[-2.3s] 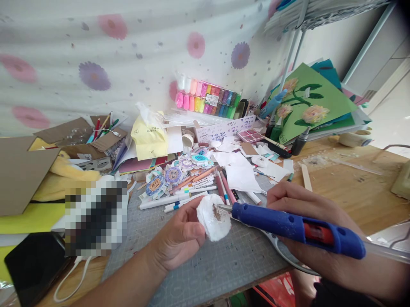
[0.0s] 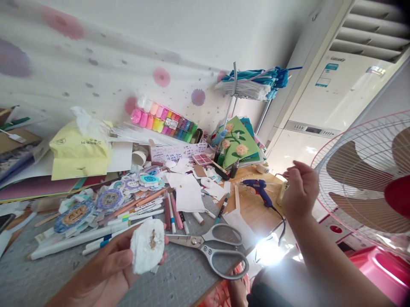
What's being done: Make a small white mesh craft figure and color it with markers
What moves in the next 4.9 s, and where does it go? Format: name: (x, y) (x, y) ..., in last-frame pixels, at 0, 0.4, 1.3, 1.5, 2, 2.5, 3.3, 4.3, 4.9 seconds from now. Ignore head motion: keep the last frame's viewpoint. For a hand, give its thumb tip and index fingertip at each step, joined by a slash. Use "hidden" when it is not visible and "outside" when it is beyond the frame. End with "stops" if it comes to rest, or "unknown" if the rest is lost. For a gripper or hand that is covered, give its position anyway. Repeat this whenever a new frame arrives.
round white mesh pad with brown spot: (148, 246) (144, 237) (148, 235) (147, 235) (155, 242) (147, 238) (148, 238) (149, 239) (155, 242)
round white mesh pad: hidden hidden (174, 235) (172, 236) (161, 242) (155, 235) (149, 235) (149, 235) (155, 241)
left hand: (133, 248)/(151, 226) (130, 234)/(145, 220) (146, 240)/(159, 222) (147, 240)/(158, 221) (157, 251)/(163, 225) (145, 236)/(157, 219) (151, 237)/(161, 223) (154, 241)/(150, 243) (153, 234)/(149, 248)

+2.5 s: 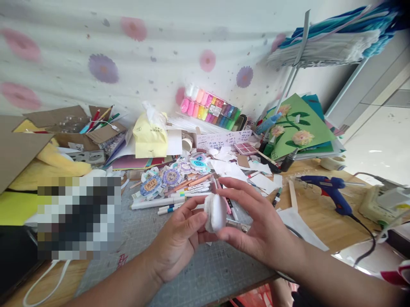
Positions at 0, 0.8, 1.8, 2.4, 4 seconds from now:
round white mesh pad with brown spot: (210, 213) (209, 213) (208, 214) (213, 217) (164, 255)
round white mesh pad: (217, 212) (210, 211) (208, 211) (213, 217) (164, 252)
left hand: (209, 211)/(215, 198) (211, 212)/(218, 203) (212, 217)/(208, 217) (211, 211)/(207, 221) (163, 261)/(166, 247)
right hand: (217, 233)/(216, 195) (220, 225)/(214, 186) (214, 220)/(214, 212) (214, 209)/(220, 216) outside

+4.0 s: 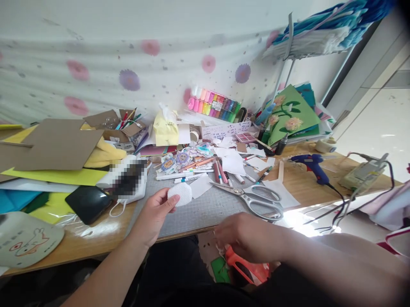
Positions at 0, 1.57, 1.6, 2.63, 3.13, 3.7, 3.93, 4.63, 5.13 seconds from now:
round white mesh pad with brown spot: (180, 194) (212, 204) stops
round white mesh pad: (180, 194) (212, 203) stops
silver scissors: (249, 195) (249, 195) (249, 195) (253, 187) (255, 184) (259, 169) (259, 168) (256, 164) (256, 164)
rectangular white mesh sheet: (201, 186) (199, 178) (198, 177) (199, 181) (198, 183) (194, 174) (205, 176) (220, 177) (213, 171)
left hand: (180, 195)/(181, 193) (201, 195)/(203, 191) (201, 194)/(203, 191) (193, 185)/(195, 184) (193, 188)/(192, 188) (193, 177)/(188, 178) (203, 181)/(201, 177) (208, 179)/(207, 180) (208, 176)/(209, 173)
right hand: (231, 245)/(221, 255) (218, 212)/(206, 201) (217, 212)/(206, 202) unknown

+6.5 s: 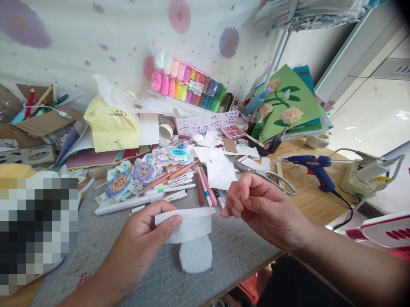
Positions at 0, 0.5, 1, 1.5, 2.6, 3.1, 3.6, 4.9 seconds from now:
rectangular white mesh sheet: (186, 224) (190, 228) (188, 234) (195, 238) (182, 231) (174, 232) (171, 231) (188, 246)
left hand: (181, 215)/(179, 224) (185, 219)/(182, 226) (191, 229)/(188, 240) (190, 228)/(185, 239) (186, 224)/(190, 217) (180, 216)/(180, 213) (182, 216)/(182, 213) (197, 245)/(194, 256)
right hand: (242, 199)/(250, 200) (227, 210)/(224, 211) (192, 229)/(193, 233) (215, 210)/(211, 203) (191, 221)/(196, 226) (186, 230)/(195, 238) (181, 234)/(193, 237) (190, 228)/(198, 231)

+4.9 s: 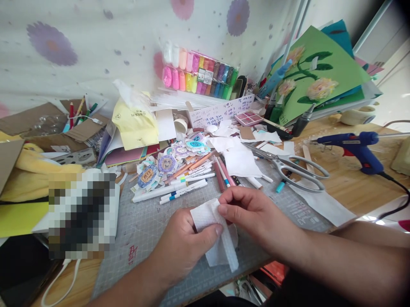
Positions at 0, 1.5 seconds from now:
rectangular white mesh sheet: (215, 226) (202, 219)
left hand: (223, 226)/(221, 235) (213, 206)/(214, 202)
right hand: (215, 210)/(223, 213) (212, 236)/(228, 234)

